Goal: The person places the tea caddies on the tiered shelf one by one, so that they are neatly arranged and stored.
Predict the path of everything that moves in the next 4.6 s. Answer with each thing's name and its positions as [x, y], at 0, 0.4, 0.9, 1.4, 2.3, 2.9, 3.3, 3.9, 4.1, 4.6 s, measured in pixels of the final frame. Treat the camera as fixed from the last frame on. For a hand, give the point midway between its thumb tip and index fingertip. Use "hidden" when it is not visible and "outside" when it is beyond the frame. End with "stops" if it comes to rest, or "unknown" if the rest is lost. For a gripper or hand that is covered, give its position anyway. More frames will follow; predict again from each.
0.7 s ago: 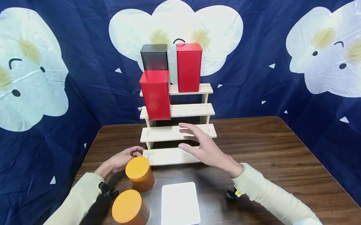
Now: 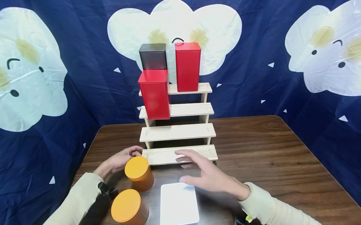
white rectangular tea tin: [179, 205] [179, 205] [179, 205] [179, 206] [180, 205] [182, 199] [184, 189] [188, 174] [189, 169] [191, 155]
right hand: [173, 166] [176, 185] [181, 205] [182, 207] [182, 207] [184, 199] [187, 189] [192, 172] [192, 166] [194, 150]

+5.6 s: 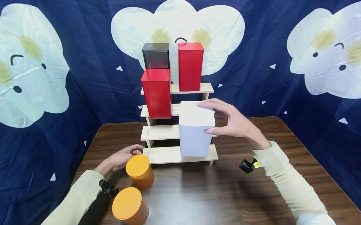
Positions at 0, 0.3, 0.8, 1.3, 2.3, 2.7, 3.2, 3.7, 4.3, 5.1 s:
white rectangular tea tin: [196, 129] [196, 122] [195, 109] [194, 103] [192, 94] stops
right hand: [198, 118] [198, 110] [199, 96] [197, 90] [197, 78] [198, 78] [197, 78] [197, 78] [201, 78] [182, 100]

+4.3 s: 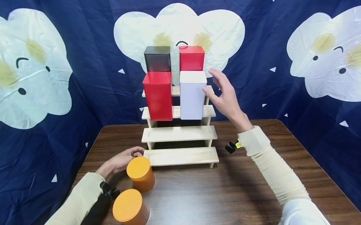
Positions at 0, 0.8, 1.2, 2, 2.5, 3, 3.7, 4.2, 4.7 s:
right hand: [202, 80] [183, 102] [170, 120] [154, 143] [145, 155] [138, 164] [134, 168] [134, 169] [135, 171]

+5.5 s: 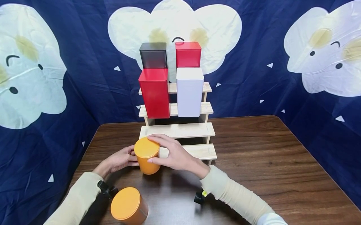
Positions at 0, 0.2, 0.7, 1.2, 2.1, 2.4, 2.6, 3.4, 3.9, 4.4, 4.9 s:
orange round tea tin: [148, 156] [150, 151] [157, 146] stops
right hand: [143, 150] [146, 146] [151, 140] [153, 139] [151, 139] [147, 142] [141, 151] [124, 193] [122, 206] [121, 206] [128, 198]

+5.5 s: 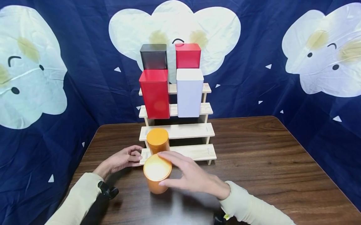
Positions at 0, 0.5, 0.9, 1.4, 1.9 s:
orange round tea tin: [158, 174] [178, 156] [189, 147] [192, 143] [192, 144]
right hand: [154, 170] [175, 152] [184, 140] [188, 136] [188, 136]

